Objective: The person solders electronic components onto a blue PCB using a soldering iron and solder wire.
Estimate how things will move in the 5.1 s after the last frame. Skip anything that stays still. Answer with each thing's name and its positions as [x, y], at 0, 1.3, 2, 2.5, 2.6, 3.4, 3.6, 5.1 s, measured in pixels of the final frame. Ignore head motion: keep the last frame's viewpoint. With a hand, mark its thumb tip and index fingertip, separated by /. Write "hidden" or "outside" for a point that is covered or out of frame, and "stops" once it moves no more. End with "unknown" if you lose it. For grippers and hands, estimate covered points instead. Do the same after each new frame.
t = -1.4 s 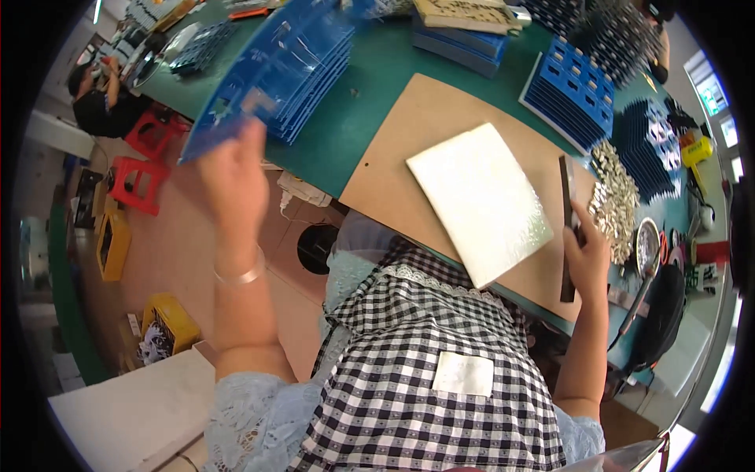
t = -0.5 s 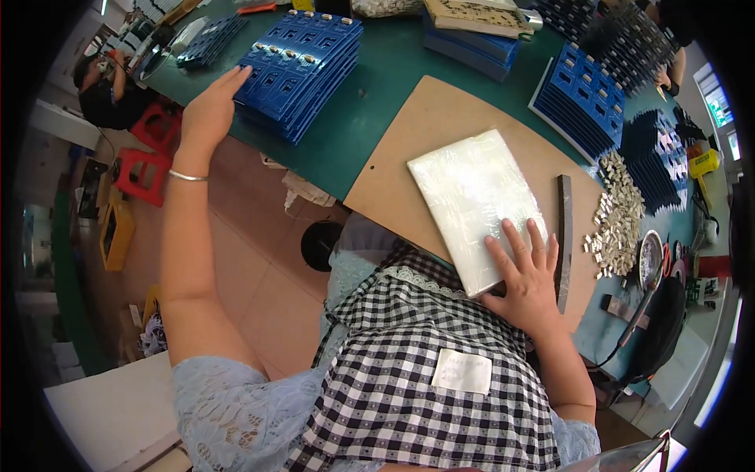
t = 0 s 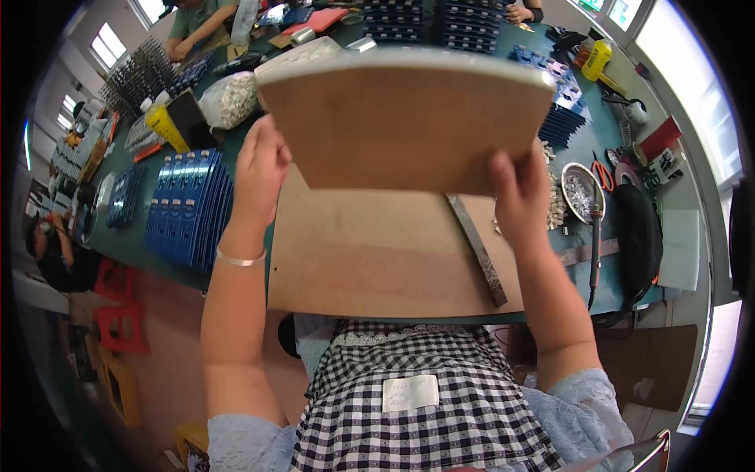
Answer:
blue PCB panel: hidden [346, 172] [278, 281] [415, 276] [410, 281] [390, 273] [390, 273] [383, 275]
white foam pad with brown backing: [405, 122] [347, 104] [304, 179] [426, 262] [419, 269] [396, 263] stops
long dark metal bar: [478, 248] [478, 248] [478, 248] [478, 248] [478, 248] [474, 232] [477, 228] [405, 258]
left hand: [265, 121]/[287, 121] [284, 126]/[312, 104] [262, 240]/[284, 193] [441, 295]/[461, 262] [438, 308]/[459, 278] [414, 303]/[436, 279] [413, 304]/[435, 279] [363, 280]/[369, 248]
right hand: [491, 153]/[498, 128] [415, 99]/[418, 92] [304, 223]/[302, 180] [453, 316]/[458, 278] [456, 334]/[448, 291] [492, 282]/[498, 258] [493, 276]/[502, 249] [589, 265]/[576, 252]

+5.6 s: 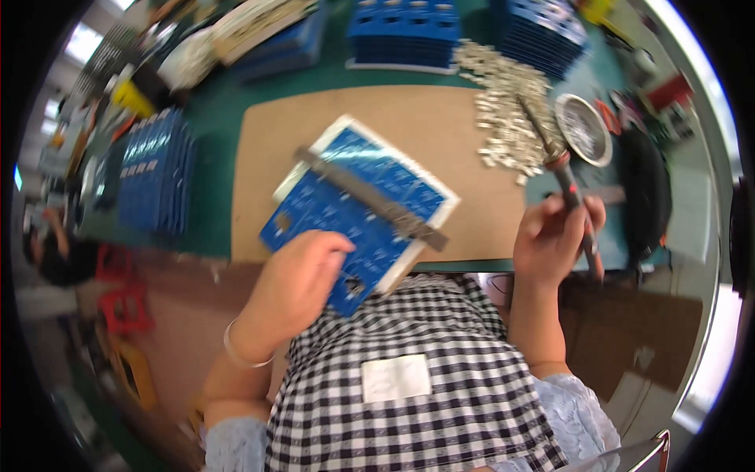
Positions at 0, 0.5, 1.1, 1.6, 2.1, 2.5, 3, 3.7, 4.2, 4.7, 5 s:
gray and red soldering iron: [565, 179] [414, 198] [501, 272] [487, 274] [475, 289] [471, 287] [467, 286] [463, 279] [465, 266] stops
thin solder wire: hidden hidden [357, 263] [365, 274] [378, 281] [379, 281] [378, 281] [378, 277] [377, 273] [380, 264] [379, 263]
left hand: [333, 255]/[345, 246] [367, 280]/[367, 267] [330, 283]/[328, 267] [336, 291]/[335, 290] [354, 297]/[353, 297] [355, 297]/[355, 299] [356, 297]/[356, 298] [356, 293]/[357, 292] [356, 287]/[357, 288] [359, 280]/[361, 282] [359, 277]/[361, 279]
right hand: [575, 211]/[583, 201] [404, 255]/[412, 247] [516, 306]/[533, 272] [505, 298]/[507, 266] [491, 303]/[496, 277] [482, 300]/[486, 276] [479, 298]/[482, 277] [472, 293]/[476, 269] [496, 284]/[486, 257] [490, 279]/[482, 264] [486, 277]/[479, 257]

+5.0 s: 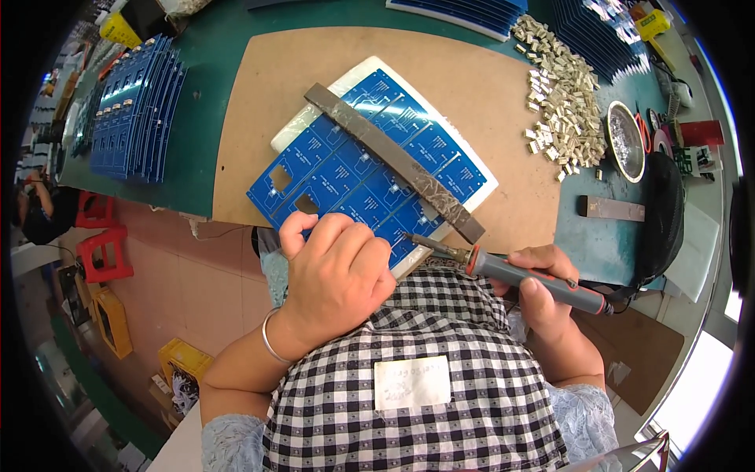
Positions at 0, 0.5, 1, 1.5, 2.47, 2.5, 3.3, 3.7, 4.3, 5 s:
gray and red soldering iron: [494, 267] [491, 261] [499, 255] [479, 258] [483, 247] [483, 246] [472, 241] [469, 236] [428, 215] [483, 250]
thin solder wire: [398, 242] [396, 235] [369, 229] [374, 233] [375, 223] [375, 222] [375, 209] hidden hidden [346, 217]
left hand: [370, 255]/[374, 260] [370, 250]/[374, 251] [346, 241]/[345, 241] [351, 245]/[352, 250] [351, 233]/[352, 237] [352, 233]/[354, 237] [354, 220]/[355, 225] [353, 214]/[353, 220] [388, 283]/[389, 275] [320, 242]/[314, 231]
right hand: [522, 284]/[511, 255] [517, 276]/[508, 255] [527, 282]/[518, 250] [502, 279]/[494, 253] [508, 269]/[498, 241] [510, 268]/[500, 239] [493, 259]/[489, 235] [491, 258]/[487, 233] [416, 297]/[424, 262] [506, 277]/[495, 243]

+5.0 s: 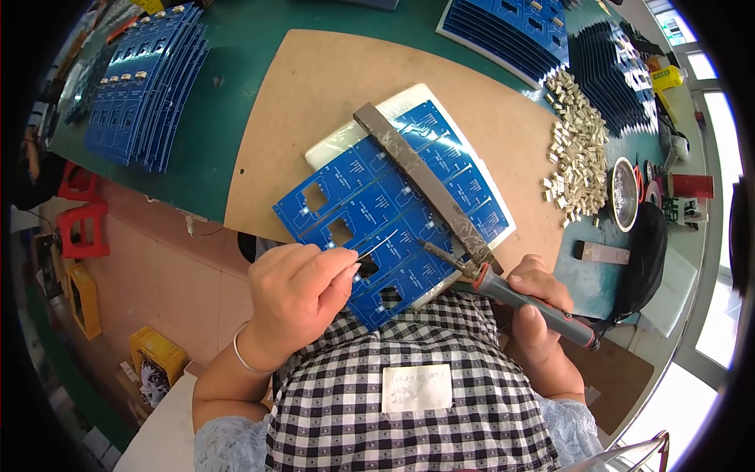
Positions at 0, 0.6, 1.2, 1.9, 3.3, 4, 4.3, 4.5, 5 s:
gray and red soldering iron: [499, 288] [493, 274] [482, 269] [478, 267] [484, 257] [477, 250] [474, 246] [475, 245] [479, 226]
thin solder wire: [377, 245] [372, 239] [374, 237] [375, 234] [384, 221] [383, 207] [372, 201] [364, 196] [345, 186]
left hand: [347, 266]/[346, 257] [343, 256]/[344, 249] [344, 251]/[348, 256] [344, 245]/[347, 253] [362, 232]/[362, 235] [359, 219]/[361, 224] [360, 215]/[360, 219] [357, 212]/[359, 216] [335, 202]/[330, 196]
right hand: [518, 314]/[510, 282] [518, 294]/[502, 269] [503, 297]/[494, 267] [498, 294]/[489, 263] [507, 279]/[497, 254] [496, 275]/[488, 245] [496, 272]/[487, 240] [494, 271]/[486, 239] [506, 255]/[491, 217]

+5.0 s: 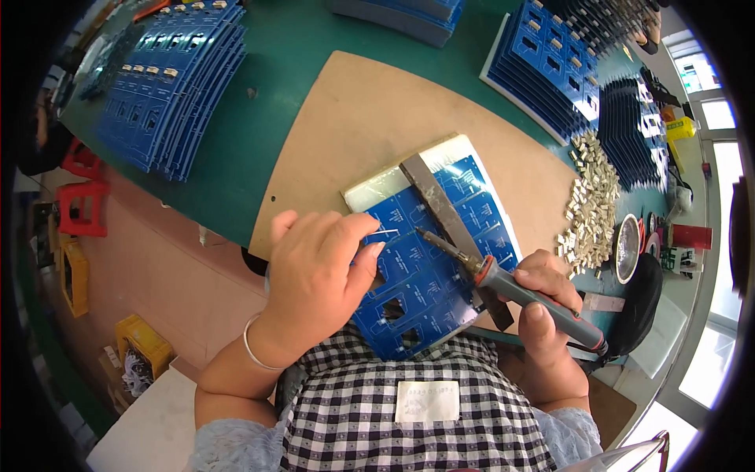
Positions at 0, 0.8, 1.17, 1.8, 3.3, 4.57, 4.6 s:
gray and red soldering iron: [504, 283] [484, 277] [481, 271] [488, 267] [547, 278] [550, 239] [548, 238]
thin solder wire: [383, 231] hidden hidden [398, 222] hidden [463, 204] [463, 204]
right hand: [524, 312]/[514, 275] [503, 302]/[494, 271] [504, 297]/[494, 266] [509, 292]/[499, 259] [541, 345]/[562, 286] [565, 258]/[557, 235] [565, 259]/[555, 234]

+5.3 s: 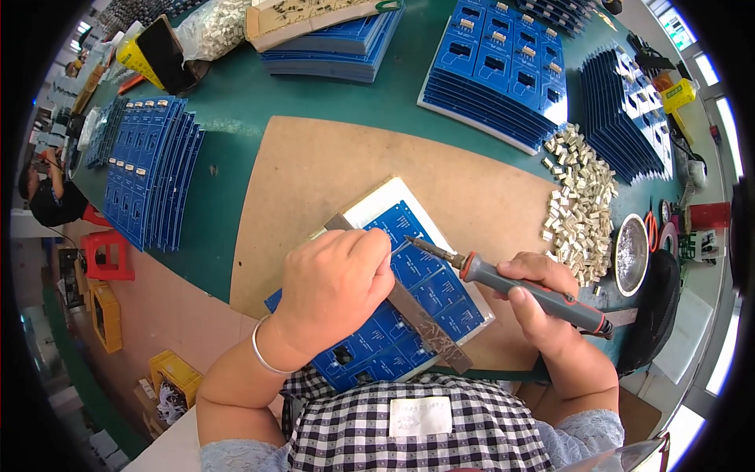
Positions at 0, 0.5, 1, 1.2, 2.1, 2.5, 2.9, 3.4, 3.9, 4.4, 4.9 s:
gray and red soldering iron: [490, 276] [487, 273] [508, 255] [497, 261] [488, 257] [484, 252] [502, 270] [512, 296] [506, 293] [502, 287] [520, 302]
thin solder wire: [400, 248] [398, 238] [389, 230] [401, 232] hidden hidden [399, 231] [426, 274] [423, 260] [420, 264] [417, 269]
left hand: [378, 256]/[371, 262] [378, 245]/[372, 250] [367, 236]/[368, 235] [371, 245]/[372, 247] [380, 232]/[379, 235] [382, 222]/[379, 223] [383, 241]/[382, 239] [393, 268]/[399, 275] [395, 260]/[399, 268] [399, 249]/[401, 257] [399, 269]/[397, 274]
right hand: [504, 295]/[498, 268] [501, 292]/[495, 265] [525, 276]/[519, 252] [516, 275]/[510, 253] [505, 271]/[498, 249] [501, 266]/[495, 245] [520, 284]/[513, 264] [528, 312]/[523, 288] [519, 312]/[513, 288] [516, 304]/[511, 280] [536, 321]/[531, 296]

